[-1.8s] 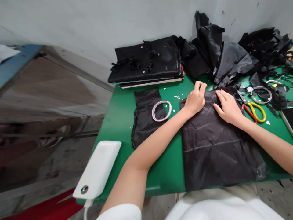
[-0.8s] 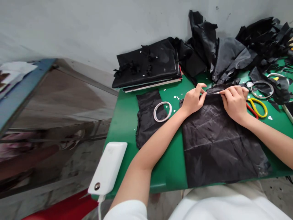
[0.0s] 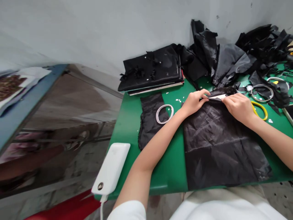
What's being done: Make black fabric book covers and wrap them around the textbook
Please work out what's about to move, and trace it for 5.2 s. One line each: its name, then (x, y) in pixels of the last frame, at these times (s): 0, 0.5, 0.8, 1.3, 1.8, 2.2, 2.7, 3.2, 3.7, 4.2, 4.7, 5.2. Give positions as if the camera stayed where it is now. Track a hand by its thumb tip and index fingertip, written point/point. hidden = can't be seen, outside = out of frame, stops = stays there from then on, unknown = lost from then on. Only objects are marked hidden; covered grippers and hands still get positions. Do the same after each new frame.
left hand: (206, 100)/(209, 97) (212, 101)/(213, 100) (210, 101)/(212, 96) (210, 106)/(212, 108) (210, 109)/(211, 110) (206, 107)/(208, 109) (210, 109)/(212, 111) (210, 110)/(212, 112) (210, 109)/(207, 107) (212, 110)/(207, 104) (211, 110)/(207, 104) (212, 109)/(210, 111)
right hand: (224, 101)/(224, 105) (224, 111)/(218, 111) (222, 114)/(218, 114) (222, 116)/(218, 116) (222, 115)/(219, 115) (222, 115)/(219, 115) (222, 115)/(219, 115) (221, 116)/(218, 116) stops

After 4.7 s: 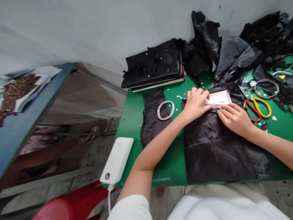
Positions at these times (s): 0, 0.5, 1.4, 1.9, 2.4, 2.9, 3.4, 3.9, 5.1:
left hand: (212, 107)/(208, 100) (212, 105)/(210, 107) (212, 107)/(211, 108) (212, 106)/(210, 108) (212, 106)/(210, 108) (211, 106)/(211, 107) (212, 107)/(211, 108) (213, 107)/(212, 108) (214, 107)/(210, 106)

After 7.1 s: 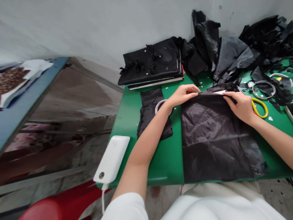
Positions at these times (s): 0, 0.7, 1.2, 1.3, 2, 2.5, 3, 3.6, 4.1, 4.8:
left hand: (198, 95)/(200, 94) (206, 94)/(207, 96) (206, 94)/(204, 98) (206, 94)/(204, 99) (218, 94)/(218, 94) (219, 96)/(214, 97) (222, 93)/(218, 95) (217, 93)/(214, 95) (218, 90)/(211, 95) (207, 87)/(207, 86)
right hand: (225, 97)/(221, 95) (225, 92)/(225, 91) (225, 92)/(226, 92) (225, 92)/(225, 92) (225, 92)/(225, 92) (225, 92)/(224, 92) (225, 92)/(224, 91) (226, 91)/(226, 91) (231, 87)/(232, 88) (233, 88)/(234, 83)

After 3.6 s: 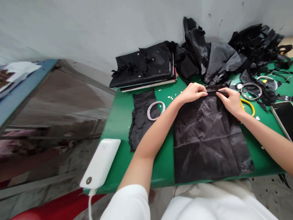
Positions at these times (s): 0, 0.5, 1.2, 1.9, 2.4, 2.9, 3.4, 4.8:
left hand: (208, 95)/(205, 97) (209, 92)/(202, 97) (197, 89)/(198, 88) (213, 114)/(215, 98) (219, 111)/(220, 97) (222, 108)/(221, 92) (218, 98)/(220, 86) (206, 93)/(207, 95)
right hand: (216, 93)/(216, 93) (221, 89)/(222, 90) (223, 90)/(224, 85) (215, 156)/(206, 145) (220, 170)/(206, 163) (226, 182)/(215, 170) (239, 188)/(229, 185) (232, 178)/(221, 174)

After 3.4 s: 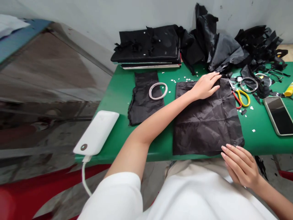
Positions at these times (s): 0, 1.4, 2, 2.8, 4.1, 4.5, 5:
left hand: (218, 86)/(221, 76) (207, 82)/(207, 83) (203, 94)/(206, 93) (203, 96)/(206, 92) (202, 95)/(204, 89) (204, 87)/(206, 79) (206, 81)/(205, 76)
right hand: (229, 160)/(221, 156) (223, 154)/(215, 149) (213, 102)/(213, 96) (205, 97)/(206, 99) (207, 96)/(210, 100) (217, 82)/(220, 78) (220, 83)/(221, 73)

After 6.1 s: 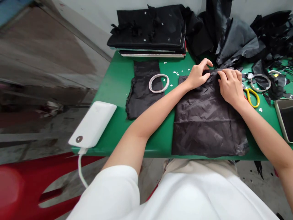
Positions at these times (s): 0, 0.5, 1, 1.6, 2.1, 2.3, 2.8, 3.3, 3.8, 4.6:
left hand: (208, 75)/(213, 66) (210, 76)/(214, 68) (207, 74)/(210, 68) (211, 78)/(210, 77) (216, 77)/(215, 79) (215, 77)/(215, 80) (205, 78)/(205, 77) (205, 76)/(202, 77) (199, 76)/(192, 78) (225, 97)/(226, 82)
right hand: (219, 79)/(214, 72) (219, 76)/(215, 74) (222, 75)/(221, 75) (223, 77)/(223, 77) (224, 77)/(222, 79) (223, 77)/(222, 78) (227, 76)/(223, 75) (228, 75)/(227, 74) (228, 77)/(231, 71) (229, 76)/(231, 72)

